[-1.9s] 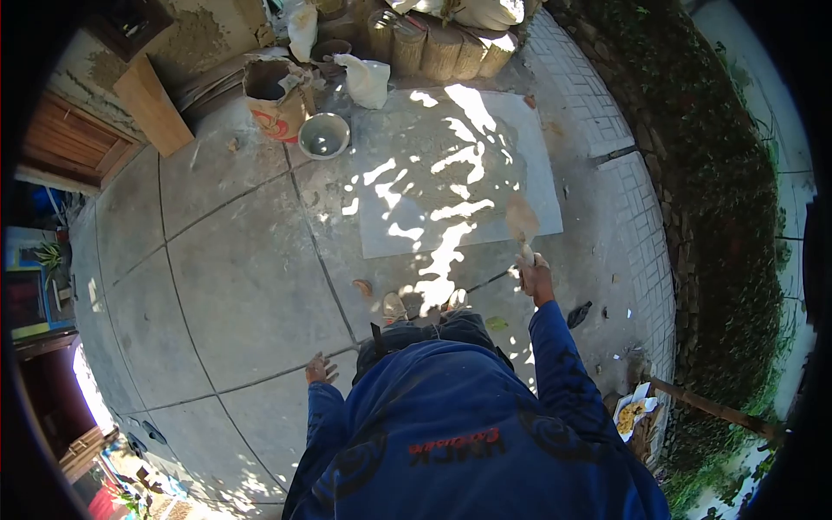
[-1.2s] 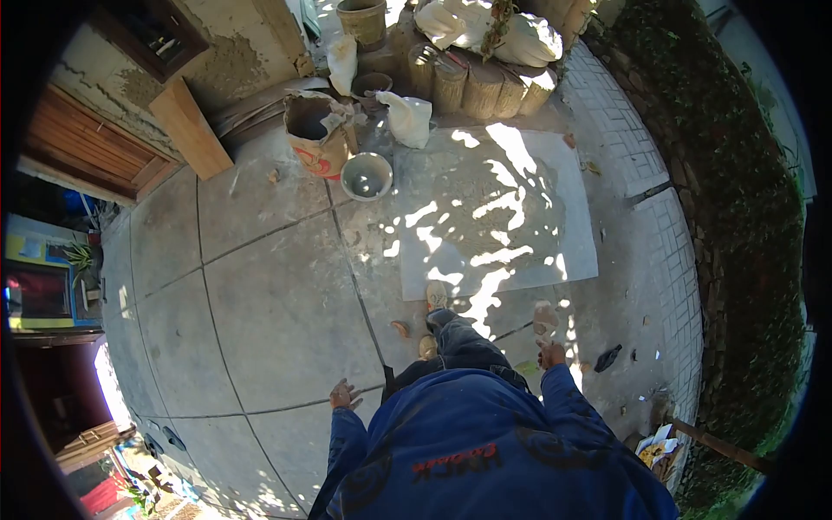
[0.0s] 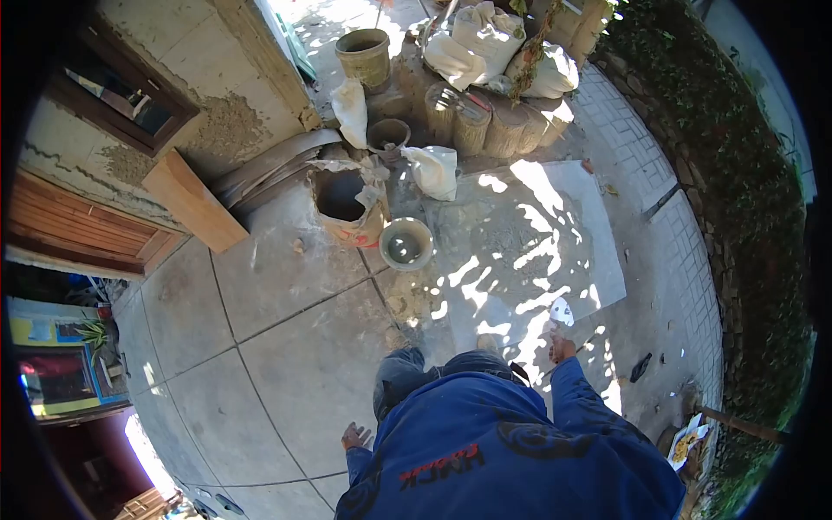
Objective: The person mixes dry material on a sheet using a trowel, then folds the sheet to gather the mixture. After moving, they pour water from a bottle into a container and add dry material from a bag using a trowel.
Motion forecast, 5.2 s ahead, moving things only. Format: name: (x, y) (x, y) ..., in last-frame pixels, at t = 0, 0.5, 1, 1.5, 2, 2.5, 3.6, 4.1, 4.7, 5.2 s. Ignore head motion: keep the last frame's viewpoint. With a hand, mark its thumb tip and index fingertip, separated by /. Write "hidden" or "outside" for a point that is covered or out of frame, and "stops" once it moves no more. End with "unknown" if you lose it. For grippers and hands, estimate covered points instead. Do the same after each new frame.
pointed metal trowel: (560, 316) (534, 342) (495, 268) (500, 251) (432, 302) (399, 315) (401, 326) (389, 306) (348, 240) (356, 274)
left hand: (350, 425)/(351, 421) (280, 340)/(283, 335) (284, 365)/(285, 366) (274, 335)/(278, 337) (225, 257)/(231, 258) (214, 225)/(220, 227) (227, 208)/(230, 212) (257, 145)/(260, 148) (321, 97)/(323, 102) (327, 133)/(326, 143)
right hand: (548, 333)/(549, 345) (523, 352)/(524, 363) (486, 279)/(487, 291) (489, 263)/(488, 275) (426, 306)/(416, 314) (390, 315)/(383, 319) (393, 325)/(384, 328) (380, 308)/(367, 306) (331, 240)/(322, 239) (332, 267)/(329, 267)

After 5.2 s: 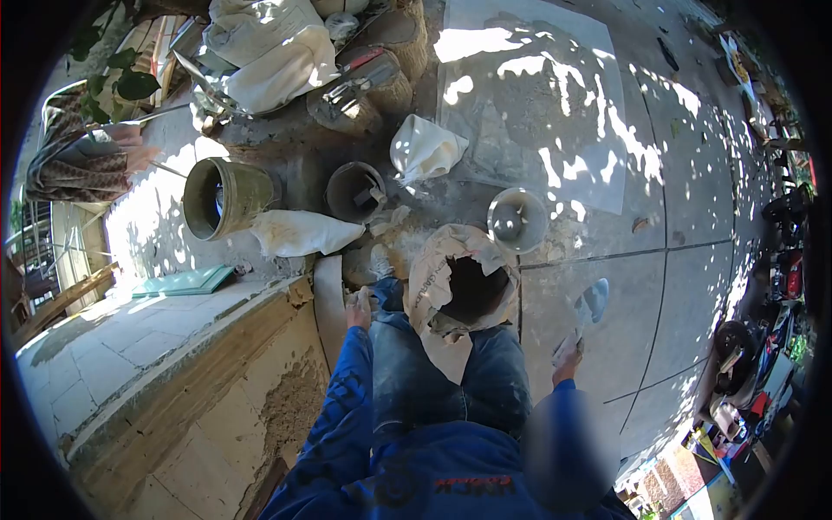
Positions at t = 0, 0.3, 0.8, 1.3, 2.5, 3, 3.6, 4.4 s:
pointed metal trowel: (590, 308) (558, 323) (538, 320) (554, 321) (549, 325) (543, 333) (557, 331) (565, 366)
small cement-crusted trowel with wooden handle: (377, 194) (377, 194) (373, 202) (389, 246) (474, 196) stops
flat rectangular scraper: (361, 198) (361, 198) (361, 198) (361, 198) (361, 198) (365, 191) (379, 216) (515, 219)
left hand: (362, 288)/(372, 291) (373, 224)/(373, 228) (375, 206)/(373, 208) (381, 254)/(384, 255) (360, 209)/(353, 202) (363, 201)/(355, 190) (365, 221)/(373, 216) (517, 219)/(506, 210)
right hand: (573, 333)/(569, 336) (544, 340)/(539, 344) (529, 338)/(522, 346) (543, 339)/(536, 347) (542, 342)/(537, 351) (534, 353)/(528, 363) (549, 352)/(542, 360) (557, 384)/(548, 390)

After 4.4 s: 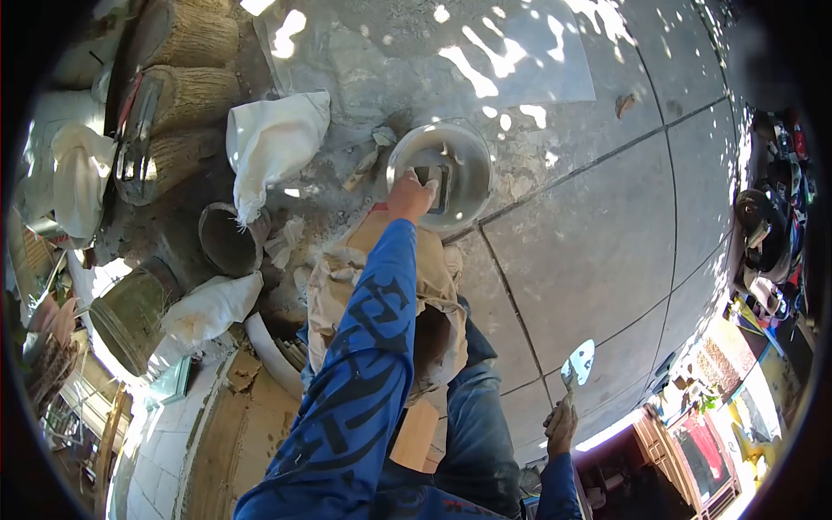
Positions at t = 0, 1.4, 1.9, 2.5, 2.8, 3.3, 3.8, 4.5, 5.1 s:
pointed metal trowel: (577, 367) (568, 350) (567, 341) (478, 356) (411, 380) (402, 390) (236, 330) (226, 244) (240, 238)
flat rectangular scraper: (430, 186) (439, 176) (439, 167) stops
clear cut plastic bottle: hidden hidden hidden (120, 340) (120, 340) (117, 328) (119, 321) (125, 328) (121, 330)
left hand: (434, 182)/(413, 171) (442, 185)/(430, 174) (321, 229)/(316, 210) (128, 385)/(125, 384) (129, 356)/(121, 345) (127, 329)/(122, 315) (129, 325)/(123, 315) (127, 334)/(127, 336) (126, 336)/(126, 335)
right hand: (569, 400)/(559, 404) (559, 395)/(555, 398) (559, 393)/(557, 400) (493, 425)/(498, 429) (434, 452)/(443, 458) (416, 456)/(423, 461) (263, 420)/(275, 418) (234, 251)/(238, 237) (243, 238)/(251, 231)

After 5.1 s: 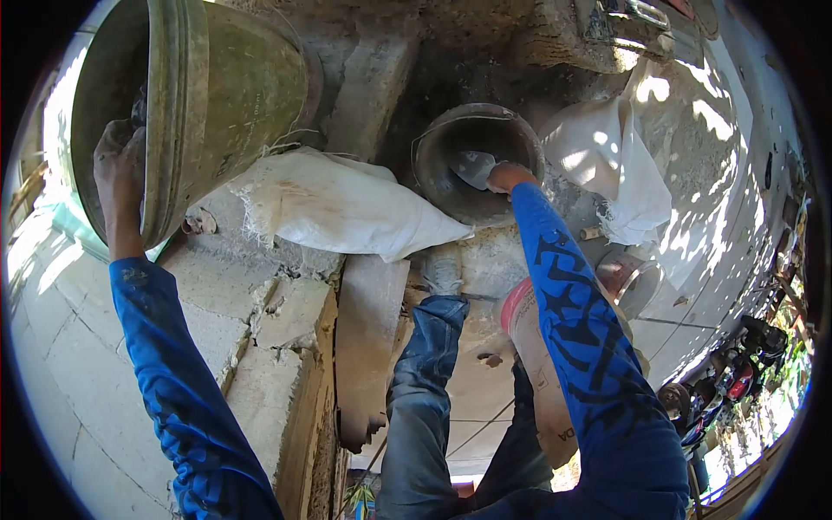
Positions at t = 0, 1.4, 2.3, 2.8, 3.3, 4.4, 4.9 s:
pointed metal trowel: (476, 170) (581, 125) (637, 316) (657, 361) (665, 385) (603, 309) (534, 276)
clear cut plastic bottle: (139, 107) (159, 110) (125, 111) (48, 198) hidden (501, 240) (522, 280)
left hand: (138, 131)/(138, 126) (148, 129)/(140, 127) (111, 140)/(113, 130) unknown
right hand: (496, 182)/(498, 180) (615, 171)/(614, 154) (622, 386)/(639, 353) (637, 423)/(651, 391) (641, 440)/(657, 412) (586, 356)/(578, 344) (522, 280)/(514, 286)

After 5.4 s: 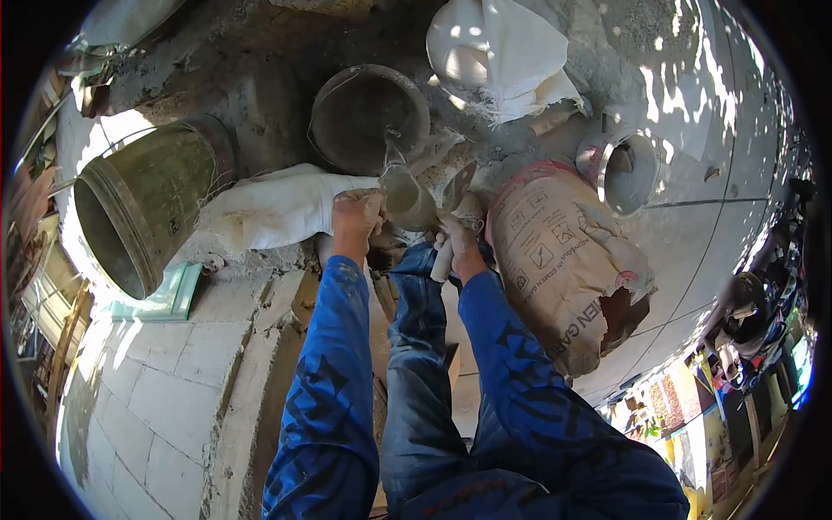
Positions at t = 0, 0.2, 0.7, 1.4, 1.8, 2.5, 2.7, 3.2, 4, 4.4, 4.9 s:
pointed metal trowel: (455, 195) (462, 199) (468, 215) (477, 221) (488, 225) (496, 212) (488, 223) (477, 236) (446, 238) (454, 240) (458, 246)
clear cut plastic bottle: (407, 199) (410, 200) (411, 205) (414, 208) (417, 209) (170, 288) (75, 316) (112, 233) (110, 245) (119, 227) (131, 204)
left hand: (380, 194)/(384, 198) (382, 190)/(381, 196) (379, 181)/(382, 191) (375, 176)/(378, 187) (369, 173)/(374, 182) (133, 337)/(129, 311) (66, 352)/(53, 331) (126, 201)/(126, 198) (103, 262)/(97, 255) (110, 242)/(103, 234) (131, 195)/(135, 191)
right hand: (441, 213)/(439, 214) (445, 214)/(447, 218) (448, 228)/(452, 232) (448, 242)/(457, 245) (458, 244)/(470, 246) (468, 271)/(478, 254) (468, 286)/(479, 267) (465, 301)/(476, 285) (437, 314)/(449, 297) (444, 314)/(457, 299) (450, 313)/(456, 295)

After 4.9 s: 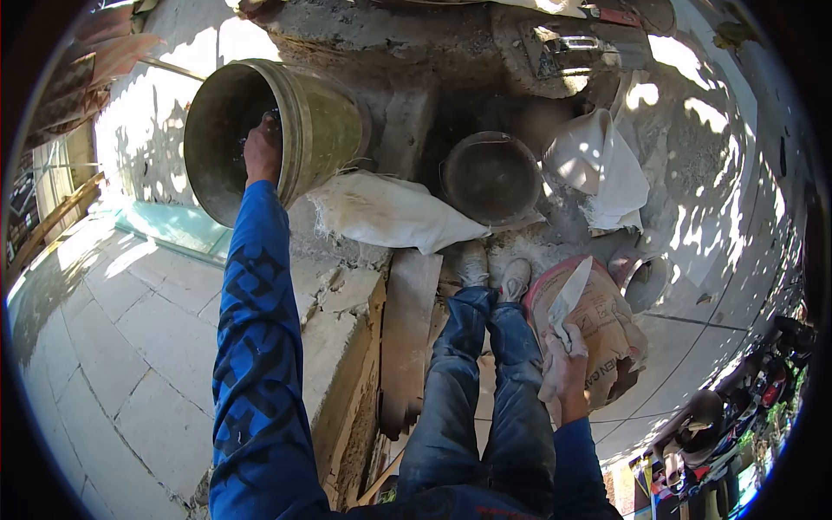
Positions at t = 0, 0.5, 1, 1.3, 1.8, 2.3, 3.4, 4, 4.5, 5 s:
pointed metal trowel: (569, 296) (573, 296) (586, 304) (590, 300) (555, 251) (552, 267) (537, 291) stops
clear cut plastic bottle: (266, 130) (263, 134) (241, 166) (201, 184) (382, 294) (519, 286) (512, 268) stops
left hand: (275, 121)/(275, 120) (274, 127)/(276, 130) (206, 177)/(207, 172) (152, 205)/(155, 198) (311, 354)/(300, 328) (499, 293)/(497, 290) (503, 251)/(505, 251) stops
right hand: (554, 335)/(555, 326) (554, 338)/(556, 329) (567, 346)/(569, 334) (570, 347)/(569, 335) (530, 286)/(523, 282) (539, 281)/(533, 286) (525, 293)/(522, 300) (522, 298)/(520, 305) stops

